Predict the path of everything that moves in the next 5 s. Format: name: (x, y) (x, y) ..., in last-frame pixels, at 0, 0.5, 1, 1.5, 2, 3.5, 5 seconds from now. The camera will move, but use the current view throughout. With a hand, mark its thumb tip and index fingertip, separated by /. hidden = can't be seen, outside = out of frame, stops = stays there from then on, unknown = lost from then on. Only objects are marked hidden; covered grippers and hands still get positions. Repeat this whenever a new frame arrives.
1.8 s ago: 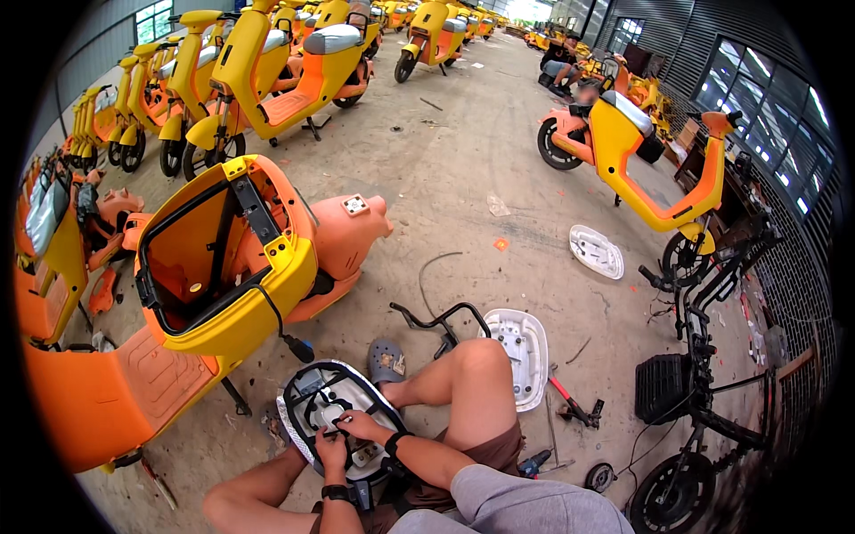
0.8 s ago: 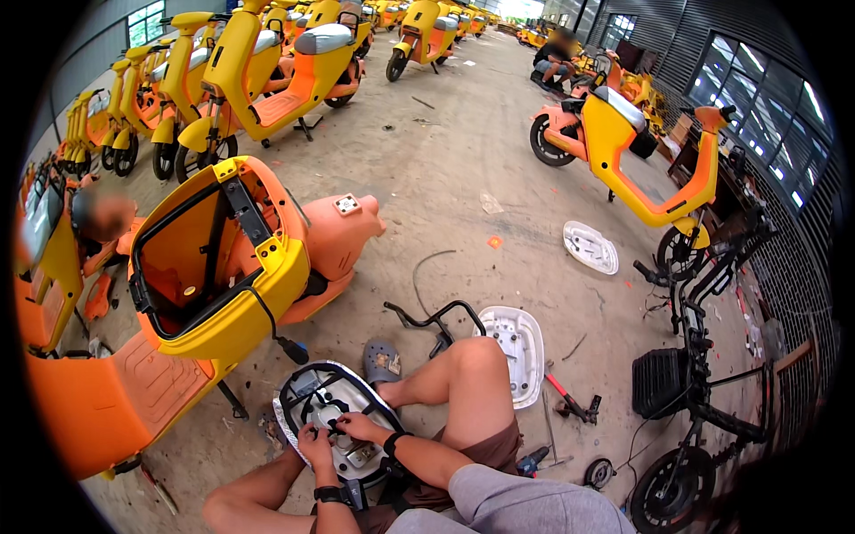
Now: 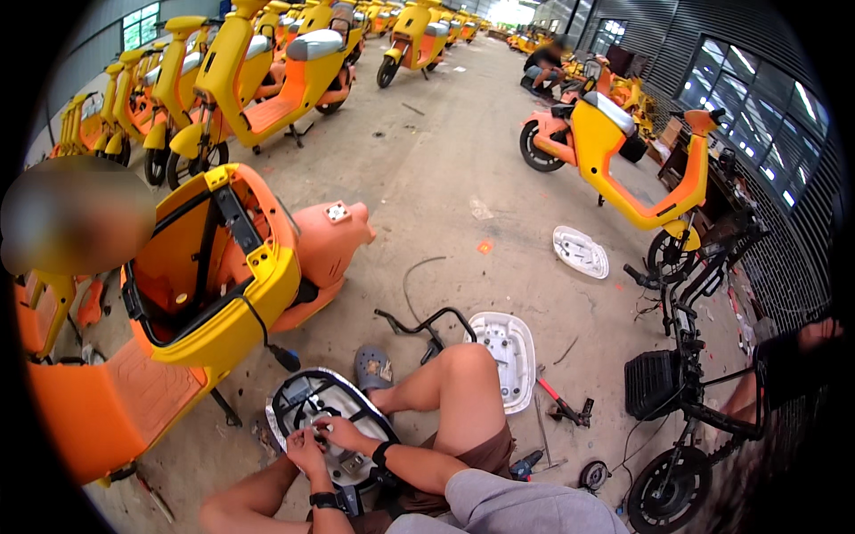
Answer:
left hand: (306, 428)/(302, 429) (298, 431)/(292, 427) (326, 436)/(318, 430) (329, 443)/(324, 439) stops
right hand: (321, 430)/(315, 420) (310, 408)/(306, 402) (443, 364)/(435, 362) (411, 383)/(411, 391) (404, 382)/(402, 390) (412, 373)/(410, 382) (416, 372)/(413, 381)

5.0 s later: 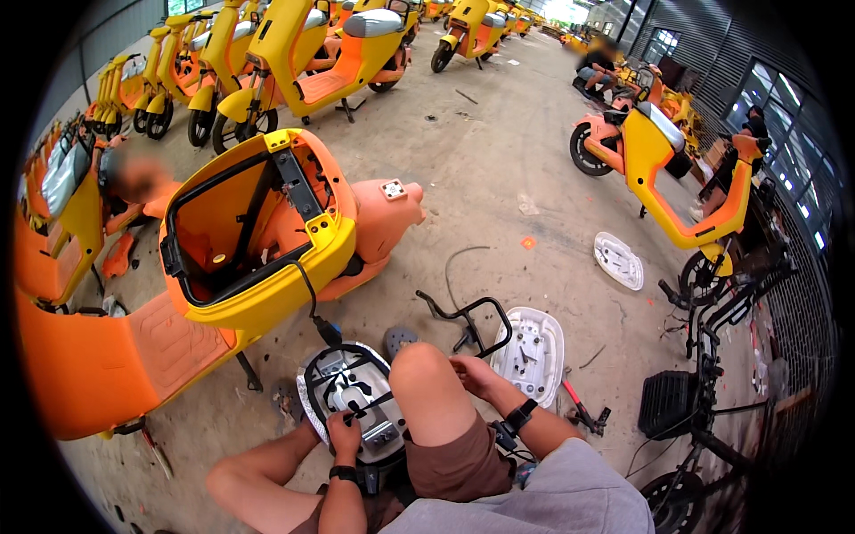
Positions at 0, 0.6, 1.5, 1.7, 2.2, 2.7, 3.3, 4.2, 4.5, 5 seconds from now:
left hand: (354, 421)/(351, 415) (353, 420)/(350, 415) (353, 421)/(350, 415) (352, 421)/(348, 415) (353, 422)/(349, 416) (334, 412)/(330, 408) (348, 412)/(348, 411) (366, 416)/(363, 413) stops
right hand: (452, 357)/(447, 365) (451, 355)/(445, 364) (451, 355)/(446, 363) (452, 352)/(446, 360) (449, 352)/(443, 360) (458, 351)/(446, 359) (485, 344)/(473, 351) (397, 349)/(386, 356) (413, 347)/(403, 356) (400, 350)/(392, 359)

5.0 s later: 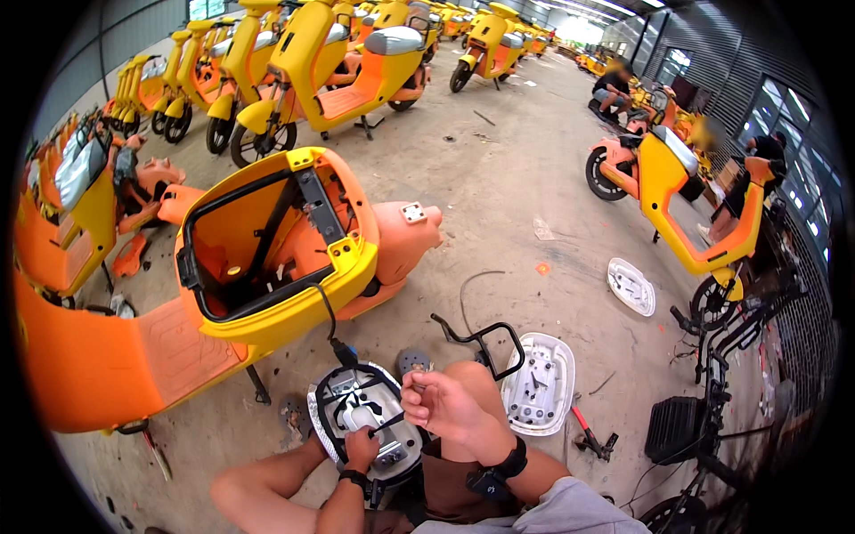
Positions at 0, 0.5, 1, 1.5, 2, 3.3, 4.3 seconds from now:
left hand: (378, 438)/(375, 432) (383, 434)/(376, 431) (378, 442)/(375, 430) (374, 442)/(373, 436) (367, 423)/(352, 396) (360, 424)/(354, 414) (359, 426)/(351, 420)
right hand: (420, 377)/(412, 385) (419, 377)/(410, 386) (416, 378)/(408, 387) (417, 383)/(409, 392) (403, 382)/(396, 393) stops

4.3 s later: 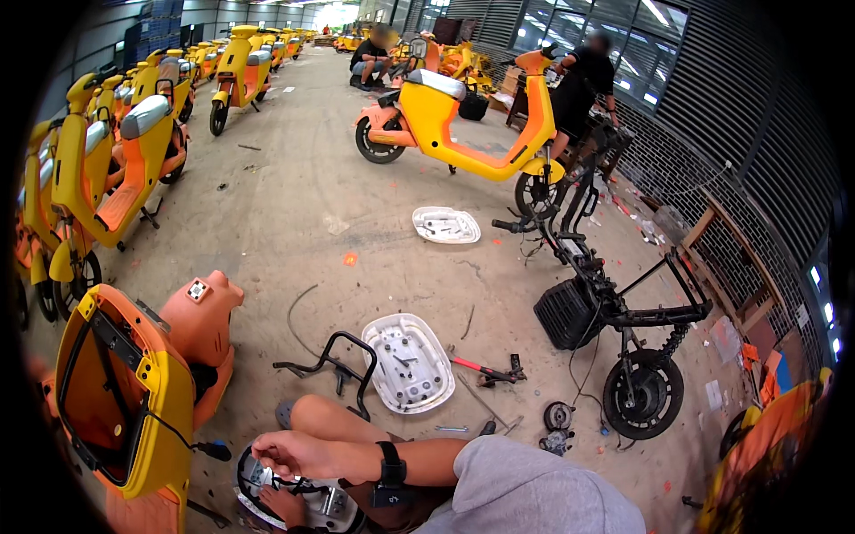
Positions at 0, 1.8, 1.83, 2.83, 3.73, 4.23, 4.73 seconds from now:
grey scooter seat with white underside and black straps: (299, 491) (288, 521) (291, 523) (263, 503) (267, 519) outside (311, 530)
left hand: (296, 495)/(287, 494) (297, 532)/(289, 526) outside/(292, 529) (301, 524)/(292, 515) outside outside outside
right hand: (257, 444)/(262, 458) (259, 467)/(265, 494) (254, 469)/(260, 496) (283, 509)/(291, 523) (293, 521)/(258, 488) outside/(289, 521) (286, 525)/(280, 516)

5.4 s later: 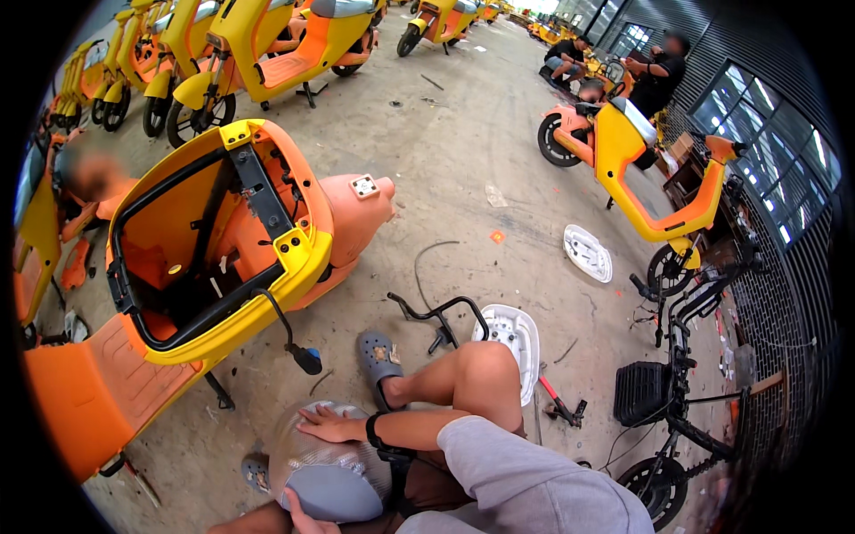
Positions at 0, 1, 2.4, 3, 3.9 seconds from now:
grey scooter seat with white underside and black straps: (329, 463) (319, 466) (312, 453) (322, 451) (312, 450)
left hand: (291, 496)/(292, 478) (266, 485)/(279, 480) (283, 475)/(265, 453) (285, 476)/(265, 459) (265, 486)/(263, 464)
right hand: (300, 428)/(303, 410) (297, 421)/(298, 403) (325, 412)/(329, 404) (330, 411)/(331, 399) (299, 461)/(289, 434)

